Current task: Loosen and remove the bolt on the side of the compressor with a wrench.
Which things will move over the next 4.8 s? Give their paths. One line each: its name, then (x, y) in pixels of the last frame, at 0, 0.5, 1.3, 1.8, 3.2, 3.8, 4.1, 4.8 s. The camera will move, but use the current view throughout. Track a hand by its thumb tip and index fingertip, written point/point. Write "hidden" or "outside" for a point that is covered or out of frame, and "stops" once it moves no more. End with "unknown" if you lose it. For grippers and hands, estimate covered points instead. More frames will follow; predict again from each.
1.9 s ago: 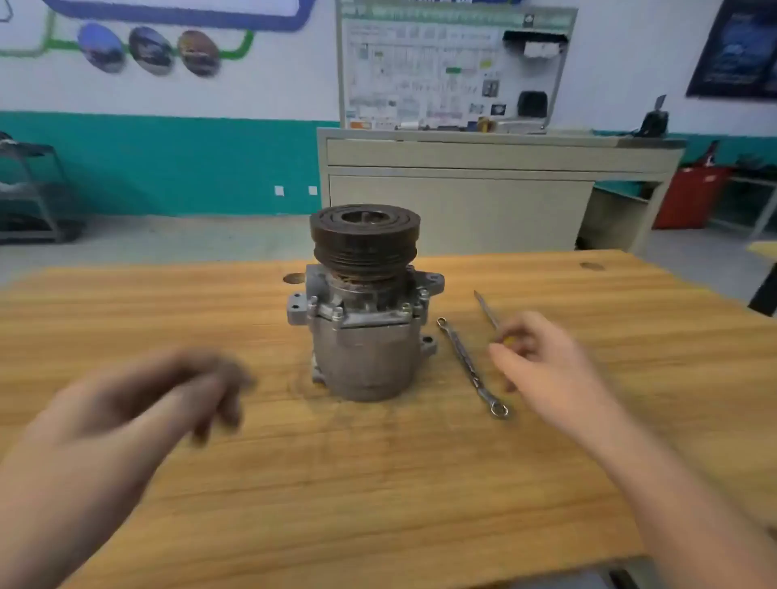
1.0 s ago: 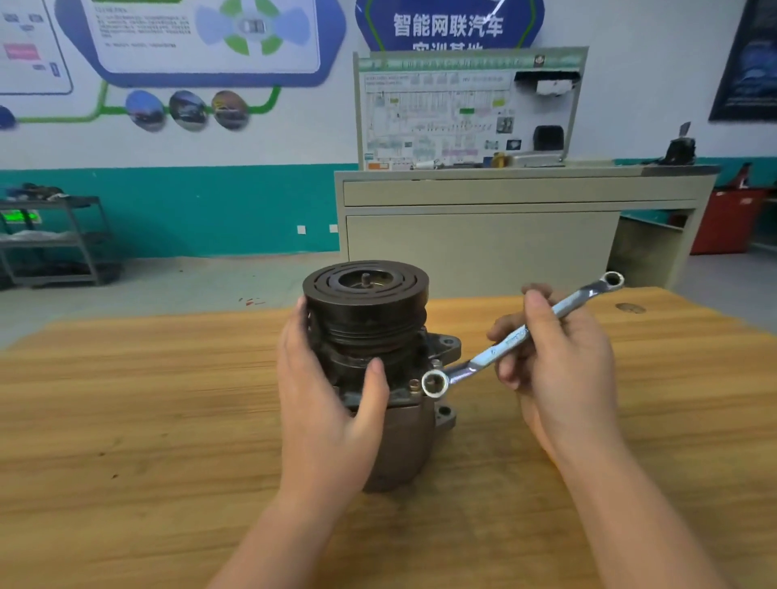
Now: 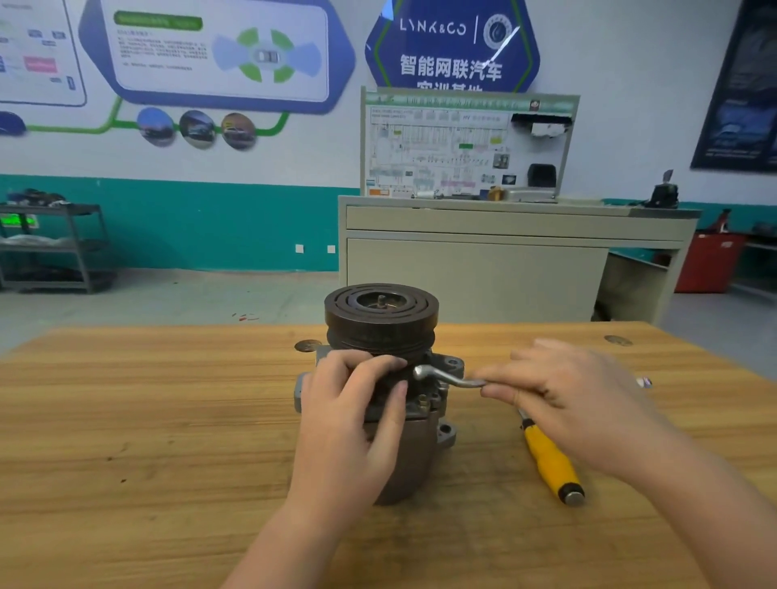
silver offset ring wrench: (522, 384) (510, 389) (540, 392) (474, 360) (513, 467) (560, 345) (551, 372) (567, 398)
left hand: (400, 381)/(400, 355) (424, 403)/(432, 391) (433, 402)/(429, 396) (432, 401)/(426, 391) (436, 424)/(331, 332) (386, 418)/(336, 329) (385, 412)/(351, 342) (388, 403)/(356, 351)
right hand: (490, 385)/(457, 386) (461, 374)/(478, 418) (514, 362)/(550, 419) (458, 340)/(456, 357) (479, 398)/(452, 410) (532, 320)/(534, 322) (521, 351)/(518, 349) (540, 368)/(496, 383)

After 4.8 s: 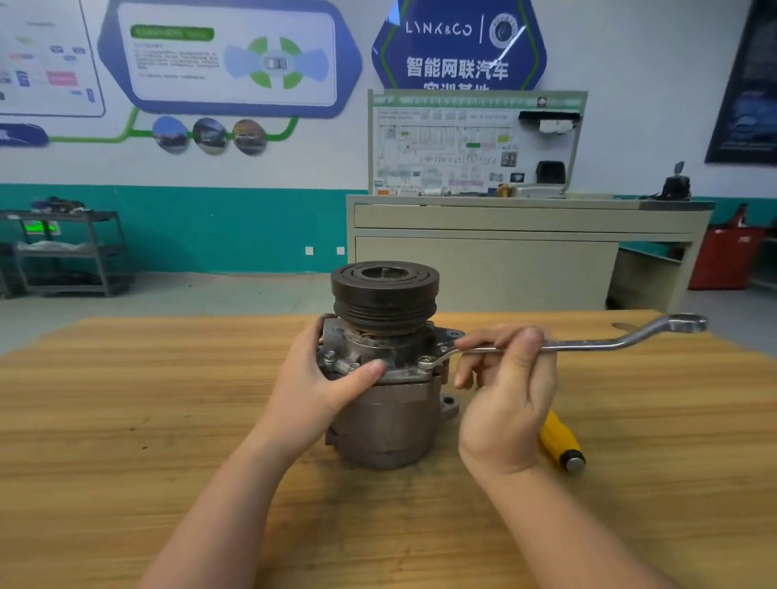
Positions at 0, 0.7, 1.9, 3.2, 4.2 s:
silver offset ring wrench: (559, 346) (539, 322) (529, 308) (521, 313) (502, 315)
left hand: (392, 365)/(362, 320) (389, 371)/(354, 319) (390, 367)/(347, 319) (369, 361)/(335, 303) (383, 380)/(334, 307)
right hand: (534, 323)/(491, 336) (500, 306)/(475, 317) (492, 296)/(481, 303) (483, 303)/(468, 305) (502, 304)/(489, 306)

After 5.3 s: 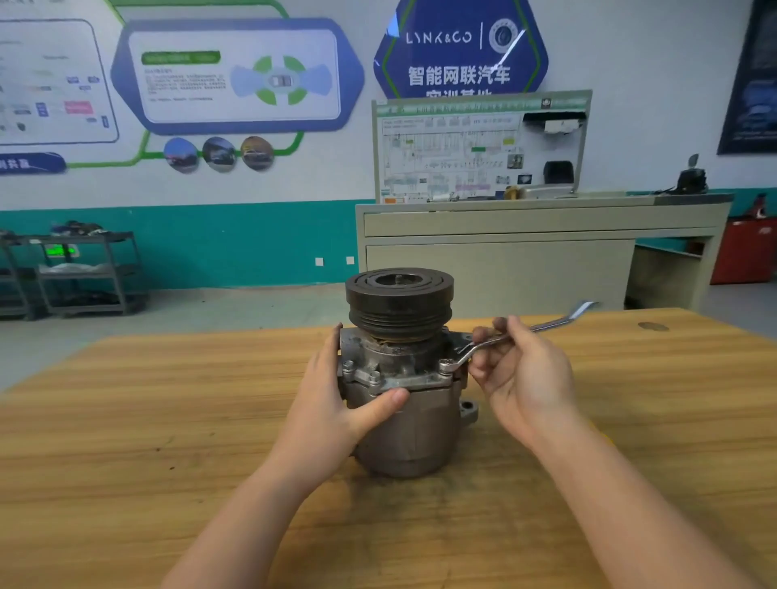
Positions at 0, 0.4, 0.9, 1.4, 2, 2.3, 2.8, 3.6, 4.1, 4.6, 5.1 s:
silver offset ring wrench: (520, 333) (565, 310) (541, 363) (453, 393) (569, 320) (558, 326) (575, 353) (525, 364) (522, 333) (550, 344) (551, 334)
left hand: (412, 394)/(358, 320) (409, 397)/(334, 312) (409, 393)/(347, 320) (415, 393)/(350, 318) (409, 393)/(347, 320) (409, 396)/(345, 318) (411, 393)/(346, 320) (414, 390)/(350, 319) (413, 394)/(351, 319) (406, 399)/(338, 321) (406, 394)/(347, 323)
right hand: (512, 318)/(496, 327) (531, 298)/(517, 306) (468, 341)/(455, 344) (428, 374)/(423, 366) (552, 303)/(541, 304) (496, 316)/(492, 323) (529, 327)/(521, 331) (465, 349)/(446, 350) (518, 318)/(508, 320) (478, 329)/(473, 337) (523, 321)/(517, 323)

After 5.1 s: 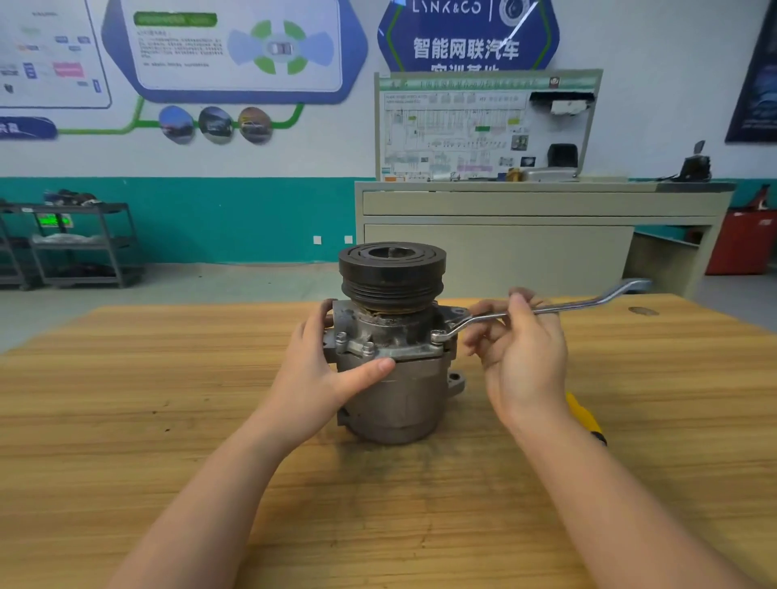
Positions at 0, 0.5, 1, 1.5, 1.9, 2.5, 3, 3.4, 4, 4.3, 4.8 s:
silver offset ring wrench: (539, 310) (550, 304) (538, 315) (556, 304) (560, 320) (542, 311) (504, 311) (544, 299) (522, 307) (548, 287) (556, 345)
left hand: (395, 364)/(340, 296) (393, 362)/(330, 300) (343, 323)/(343, 297) (356, 332)/(343, 289) stops
right hand: (513, 296)/(506, 298) (489, 285)/(480, 301) (522, 295)/(507, 300) (505, 286)/(486, 297) (523, 298)/(508, 303) (479, 293)/(461, 301) (505, 297)/(495, 295) (483, 284)/(478, 295) (500, 297)/(503, 290) (522, 279)/(515, 283) (503, 302)/(498, 292)

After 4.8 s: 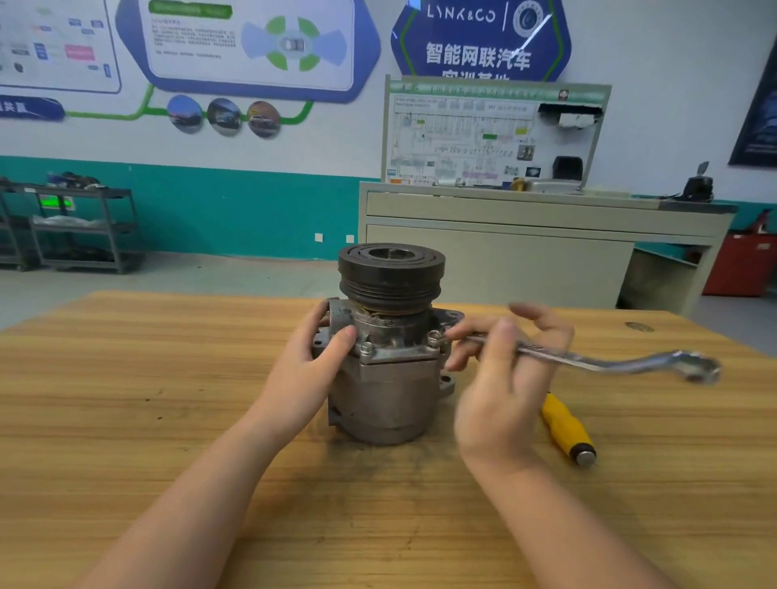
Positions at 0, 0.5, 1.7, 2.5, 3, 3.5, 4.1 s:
silver offset ring wrench: (552, 355) (548, 298) (514, 337) (548, 302) (556, 341) (571, 326) (542, 324)
right hand: (502, 309)/(499, 299) (521, 290)/(513, 292) (451, 315)/(436, 320) (520, 285)/(501, 295) (497, 310)/(468, 330) (554, 296)/(535, 305) (482, 299)/(471, 301)

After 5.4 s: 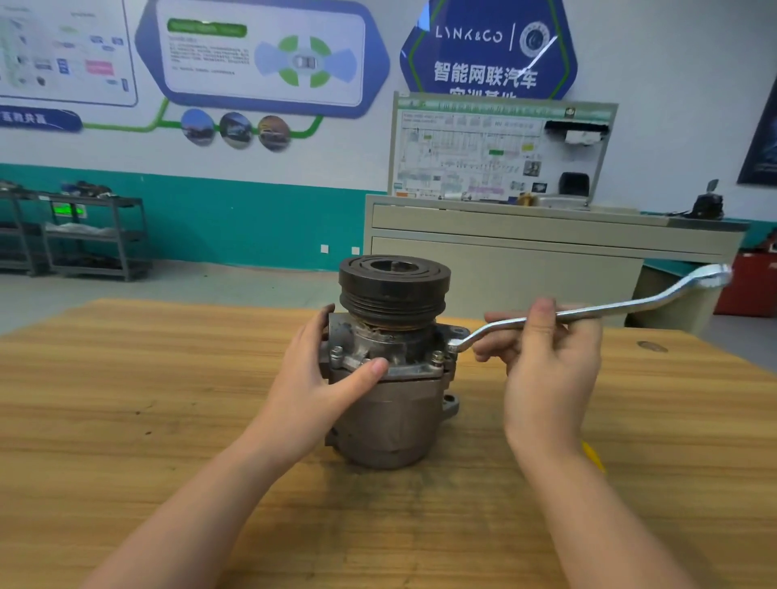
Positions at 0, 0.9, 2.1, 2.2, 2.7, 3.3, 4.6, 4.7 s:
silver offset ring wrench: (577, 313) (566, 321) (561, 314) (541, 341) (517, 327) (503, 390) (531, 332) (512, 349)
right hand: (551, 295)/(542, 300) (549, 308)/(537, 309) (527, 299)/(510, 306) (482, 322)/(460, 327) (520, 314)/(510, 313) (462, 346)/(442, 349) (486, 319)/(462, 321) (471, 328)/(448, 329)

